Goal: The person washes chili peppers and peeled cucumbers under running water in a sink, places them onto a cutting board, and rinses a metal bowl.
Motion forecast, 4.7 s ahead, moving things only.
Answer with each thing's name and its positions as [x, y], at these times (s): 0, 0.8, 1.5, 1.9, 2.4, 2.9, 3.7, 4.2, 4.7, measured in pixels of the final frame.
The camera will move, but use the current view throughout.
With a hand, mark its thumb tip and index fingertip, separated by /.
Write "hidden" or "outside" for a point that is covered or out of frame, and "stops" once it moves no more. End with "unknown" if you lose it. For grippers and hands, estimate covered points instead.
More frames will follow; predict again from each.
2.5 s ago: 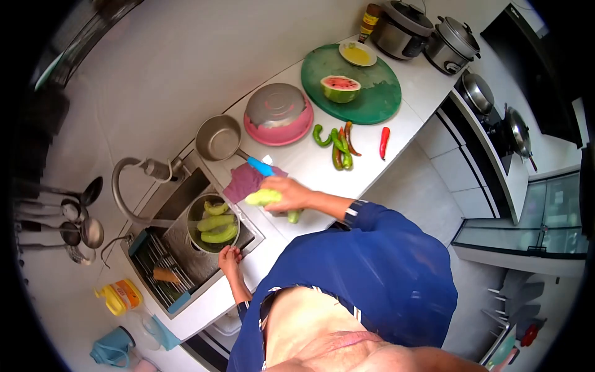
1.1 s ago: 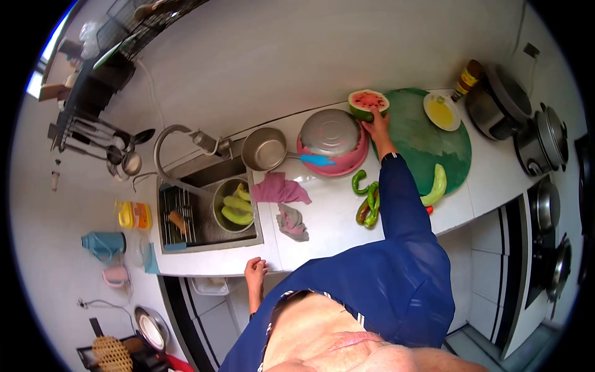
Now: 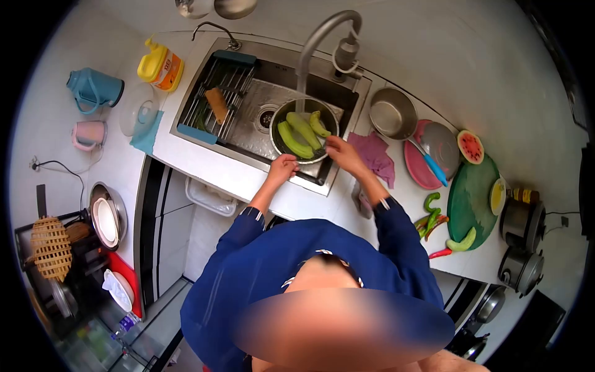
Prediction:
small curved peeled cucumber: [317, 124] [317, 124] [318, 129] [284, 126] [313, 141] [297, 143] [310, 144] [306, 139] [328, 152]
faucet handle: [358, 74] [356, 87] hidden hidden [359, 74] stops
left hand: [295, 162]/[295, 159] [311, 133]/[307, 126] [319, 132]/[316, 126] [287, 130]/[285, 126] [314, 148]/[321, 142] [304, 150]/[303, 153] [310, 138]/[312, 145] [301, 134]/[304, 138] [312, 145]/[309, 141]
right hand: [328, 149]/[327, 138] [351, 92]/[351, 91] [332, 96]/[330, 96] [314, 123]/[309, 123] [309, 123]/[311, 121] [313, 122]/[309, 124] [310, 123]/[304, 126] [309, 122]/[310, 119] [321, 160]/[335, 145]

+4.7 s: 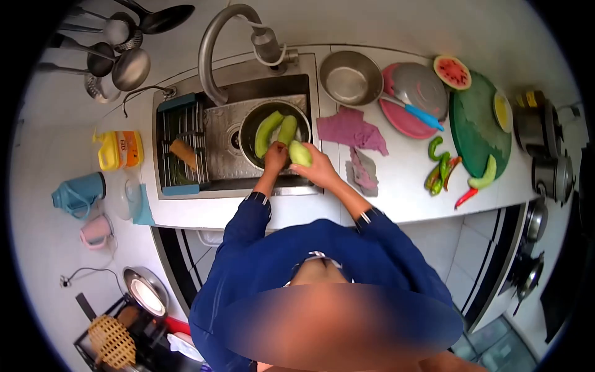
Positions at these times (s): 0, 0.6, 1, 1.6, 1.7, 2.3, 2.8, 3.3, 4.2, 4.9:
small curved peeled cucumber: [299, 154] [469, 159] [482, 152] stops
straight peeled cucumber: [286, 130] [287, 130] [283, 141] [271, 150] [264, 155] [259, 154] [253, 135] [245, 146] [230, 148] [287, 156]
long peeled cucumber: [265, 132] [265, 132] [265, 132] [265, 132] [265, 132] [265, 132] [265, 132] [265, 132] [265, 132] [281, 127]
left hand: [287, 149]/[283, 145] [297, 140]/[282, 133] [288, 138]/[280, 142] [273, 166]/[261, 153] [265, 169]/[260, 162] [249, 164]/[249, 161] [239, 146]/[250, 142] [209, 148]/[202, 147] [226, 138]/[225, 135] [274, 138]/[268, 126]
right hand: [294, 167]/[303, 143] [469, 151]/[473, 151] [476, 137]/[478, 132] [264, 134]/[266, 136] [261, 130]/[262, 133] [264, 129]/[259, 135] [247, 151]/[253, 135] [251, 152]/[255, 141] [270, 132]/[268, 135] [302, 170]/[300, 147]

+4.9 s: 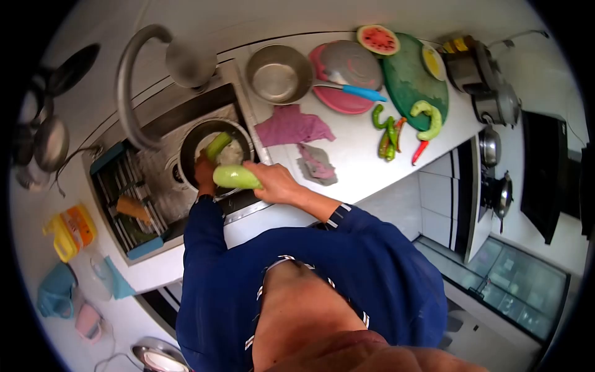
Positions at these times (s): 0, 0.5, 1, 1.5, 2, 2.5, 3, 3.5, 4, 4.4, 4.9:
straight peeled cucumber: [239, 178] [415, 105] [410, 86] stops
long peeled cucumber: [218, 146] [211, 156] [211, 152] [217, 171] [182, 173] [188, 182] [164, 205] [189, 181] [221, 187] [231, 186] [252, 219]
left hand: [214, 159]/[204, 149] [225, 162]/[214, 166] [223, 163]/[207, 168] [228, 189]/[228, 186] [184, 187]/[197, 186] [198, 179]/[190, 170] [164, 199]/[156, 196] [173, 172]/[184, 163] [176, 175]/[175, 173] [195, 181]/[203, 178] [246, 220]/[247, 212]
right hand: [260, 187]/[249, 164] [407, 114]/[419, 108] [385, 117]/[380, 113] [202, 158]/[208, 152] [184, 178]/[187, 175] [199, 192]/[198, 177] [201, 161]/[198, 153] [192, 179]/[189, 166] [228, 193]/[229, 188] [226, 195]/[232, 188] [262, 234]/[252, 206]

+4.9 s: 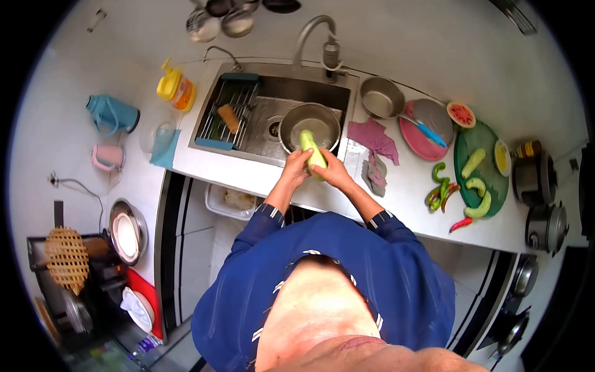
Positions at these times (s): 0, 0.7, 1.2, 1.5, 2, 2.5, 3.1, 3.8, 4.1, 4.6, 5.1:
long peeled cucumber: [313, 154] [281, 155] [390, 177] [497, 206] [503, 196] [500, 199] stops
large metal bowl: [310, 131] [313, 133] [311, 132] [311, 132] [311, 132] [311, 132] [311, 132] [308, 131] [313, 135] [293, 124] [260, 91]
left hand: [310, 150]/[313, 151] [281, 155]/[282, 150] [380, 200]/[388, 177] [412, 190]/[413, 181] [411, 209]/[409, 204] [350, 216]/[343, 210] [324, 224]/[324, 224] [284, 144]/[282, 145] [287, 136]/[282, 137] [283, 121]/[280, 118] [238, 107]/[239, 107]
right hand: [313, 167]/[319, 149] [332, 177]/[332, 168] [389, 175]/[389, 167] [499, 205]/[499, 203] [499, 196]/[506, 199] [485, 204]/[484, 199] [374, 232]/[369, 233] [376, 247]/[374, 246] [351, 239]/[351, 237] [343, 224]/[347, 220] [329, 155]/[330, 149]

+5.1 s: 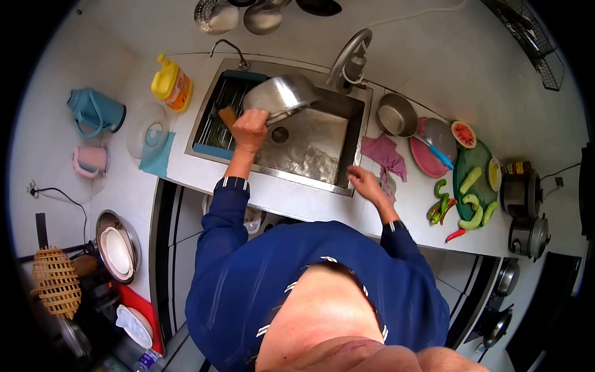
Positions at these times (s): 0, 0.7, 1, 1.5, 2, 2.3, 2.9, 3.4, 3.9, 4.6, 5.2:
large metal bowl: [281, 100] [288, 135] [295, 121] [326, 142] [322, 127] [300, 113] [292, 109] [279, 119] [252, 102] [261, 135] [354, 195]
left hand: [259, 119]/[262, 120] [263, 150]/[259, 150] [275, 133]/[269, 140] [292, 150]/[294, 150] [285, 131]/[285, 133] [283, 114]/[282, 115] [313, 126]/[311, 116] [260, 122]/[257, 122] [232, 125]/[234, 126] [224, 154]/[219, 160] [332, 227]/[325, 221]
right hand: [350, 176]/[350, 168] [366, 85]/[360, 88] [348, 103]/[344, 107] [362, 129]/[363, 135] [357, 142]/[362, 143] [331, 127]/[331, 128] [307, 126]/[302, 125] [334, 117]/[336, 117] [367, 83]/[362, 83] [355, 168]/[352, 160] [398, 288]/[399, 283]

